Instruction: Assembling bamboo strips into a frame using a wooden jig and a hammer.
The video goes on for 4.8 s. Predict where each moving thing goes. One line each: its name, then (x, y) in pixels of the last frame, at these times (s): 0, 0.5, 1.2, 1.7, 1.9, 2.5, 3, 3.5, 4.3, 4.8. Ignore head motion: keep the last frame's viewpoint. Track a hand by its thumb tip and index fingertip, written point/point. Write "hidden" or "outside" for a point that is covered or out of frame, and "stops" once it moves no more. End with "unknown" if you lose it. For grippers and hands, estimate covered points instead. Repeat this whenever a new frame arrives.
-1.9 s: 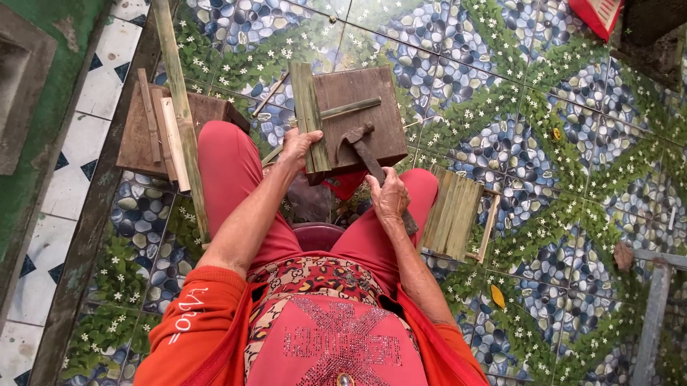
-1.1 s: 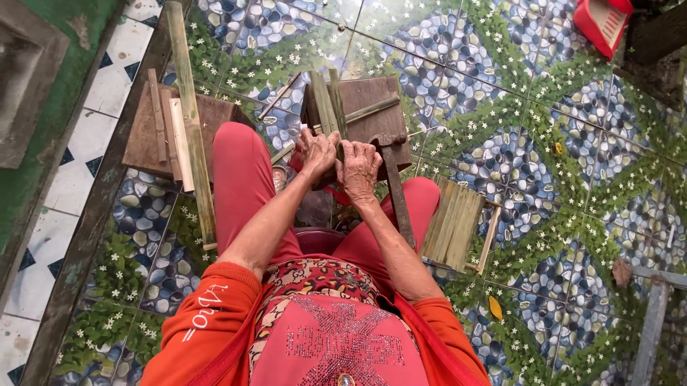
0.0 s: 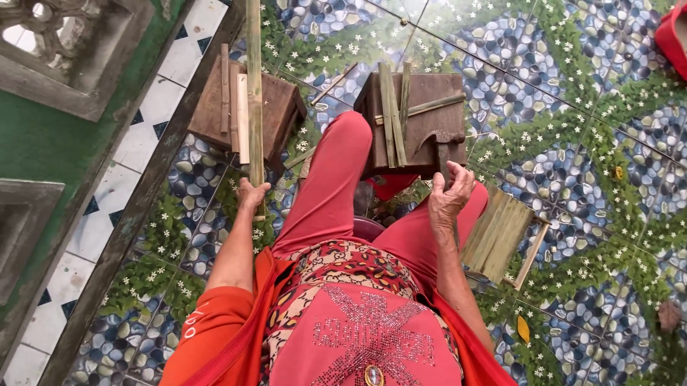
long green bamboo strip: (255, 94) (273, 88) (262, 88) (261, 96) (265, 106) stops
left hand: (270, 182)/(250, 178) (272, 187)/(262, 183) (267, 183)/(253, 186) (268, 186)/(258, 190) (253, 165)/(237, 163) (238, 144)/(228, 130) (240, 136)/(229, 126) (240, 132)/(232, 118) (233, 125)/(235, 118) (235, 124)/(232, 118)
right hand: (438, 174)/(449, 164) (433, 175)/(440, 167) (434, 177)/(439, 170) (437, 180)/(441, 172) (440, 182)/(444, 174) (444, 183)/(446, 177) (449, 188)/(451, 180) (457, 196)/(459, 188) (465, 197)/(465, 192) (474, 191)/(475, 185)

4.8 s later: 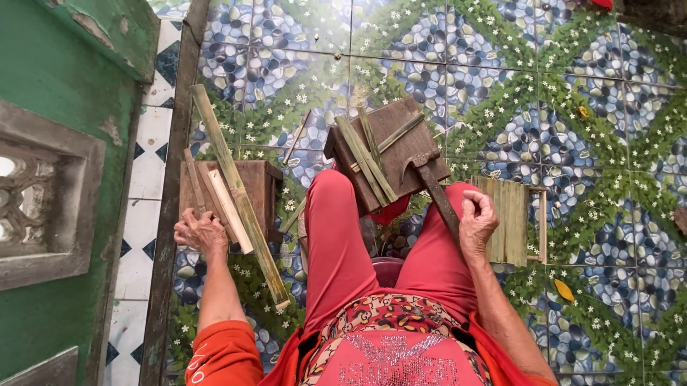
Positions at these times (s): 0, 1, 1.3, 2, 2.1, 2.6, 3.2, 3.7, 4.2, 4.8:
narrow bamboo crosspiece: (394, 137) (394, 137) (394, 137) (394, 137) (394, 137) (394, 137) (394, 137) (385, 153) (398, 148) (398, 148)
left hand: (215, 220)/(211, 216) (374, 207)/(368, 210) (393, 220)/(388, 221) (404, 205)/(399, 206) (406, 200)/(401, 201) (357, 152)/(350, 140) (360, 153)/(353, 137) (381, 182)/(384, 169) (379, 188)/(382, 174) (377, 187)/(381, 173)
right hand: (464, 201)/(462, 196) (386, 215)/(386, 206) (401, 211)/(402, 212) (410, 201)/(408, 201) (409, 197)/(407, 193) (386, 154)/(383, 150) (377, 153)/(376, 149) (388, 150)/(385, 147) (403, 207)/(403, 206) (391, 202)/(393, 203)

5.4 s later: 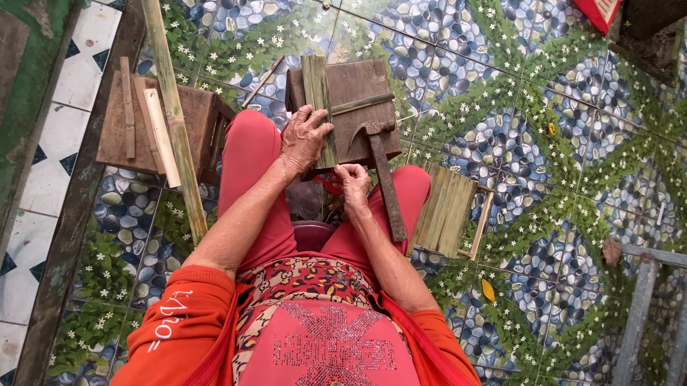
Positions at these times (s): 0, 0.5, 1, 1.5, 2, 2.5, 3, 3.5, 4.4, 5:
narrow bamboo crosspiece: (352, 106) (352, 106) (373, 99) (372, 98) (342, 106) (340, 106) (341, 107) (344, 111) (368, 117) (368, 117)
left hand: (322, 146)/(329, 129) (325, 141)/(331, 133) (338, 156)/(330, 128) (338, 153)/(332, 128) (338, 155)/(332, 131) (336, 154)/(331, 130) (337, 152)/(333, 127) (326, 140)/(332, 134) (326, 147)/(330, 134) (324, 147)/(328, 135)
right hand: (335, 164)/(339, 167) (344, 124)/(343, 120) (336, 110)/(334, 110) (337, 110)/(336, 111) (349, 103)/(350, 105) (349, 106)/(349, 107) (350, 109)/(350, 109) (354, 111)/(354, 111) (333, 175)/(334, 174) (328, 169)/(330, 171)

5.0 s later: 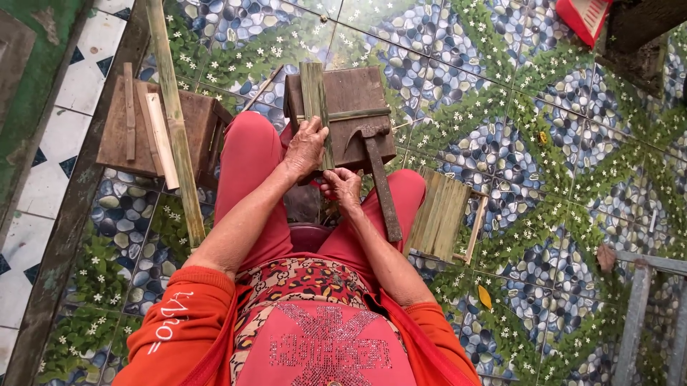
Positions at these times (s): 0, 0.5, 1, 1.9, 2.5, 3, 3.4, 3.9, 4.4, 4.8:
narrow bamboo crosspiece: (347, 115) (347, 115) (347, 115) (347, 115) (347, 115) (347, 115) (347, 115) (347, 115) (328, 108) (343, 112)
right hand: (324, 171)/(326, 173) (324, 171)/(325, 173) (326, 172)/(327, 175) (334, 112)/(334, 103) (331, 115)/(327, 110) (329, 107)/(328, 100) (327, 111)/(325, 107) (328, 110)/(326, 108) (337, 110)/(337, 110) (339, 129)/(336, 128)

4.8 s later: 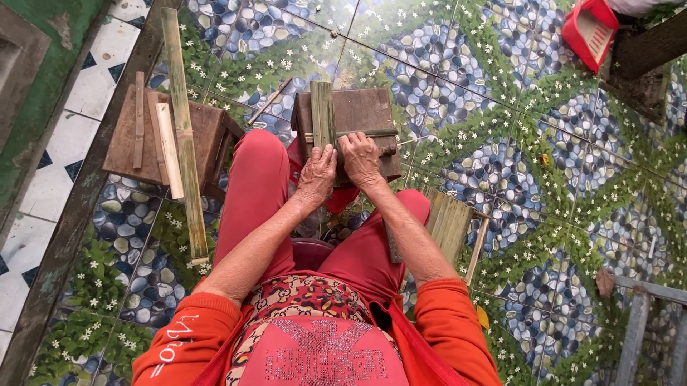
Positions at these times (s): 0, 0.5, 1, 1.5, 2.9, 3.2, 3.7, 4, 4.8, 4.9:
narrow bamboo crosspiece: (352, 134) (376, 124) stops
left hand: (328, 174)/(335, 152) (327, 175)/(334, 153) (327, 173)/(334, 152) (328, 172)/(335, 152) (333, 169)/(335, 151) (328, 158)/(330, 145) (332, 136)/(330, 140) stops
right hand: (346, 148)/(344, 147) (341, 133)/(340, 126) (336, 133)/(337, 129) (336, 132)/(337, 129) (337, 133)/(337, 129) (337, 131)/(338, 128) stops

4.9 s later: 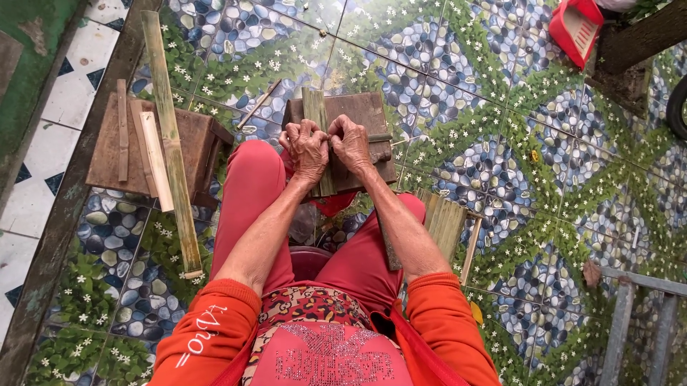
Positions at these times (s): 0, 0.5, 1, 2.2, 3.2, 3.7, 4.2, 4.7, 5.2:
claw hammer: (380, 157) (380, 157) (380, 157) (375, 183) (350, 172) stops
right hand: (332, 136)/(330, 133) (334, 137)/(331, 134) (335, 136)/(331, 133) (370, 206)/(383, 196) (333, 186)/(337, 178) (331, 184)/(336, 178) (329, 186)/(334, 181) (333, 181)/(336, 178) (333, 184)/(339, 179)

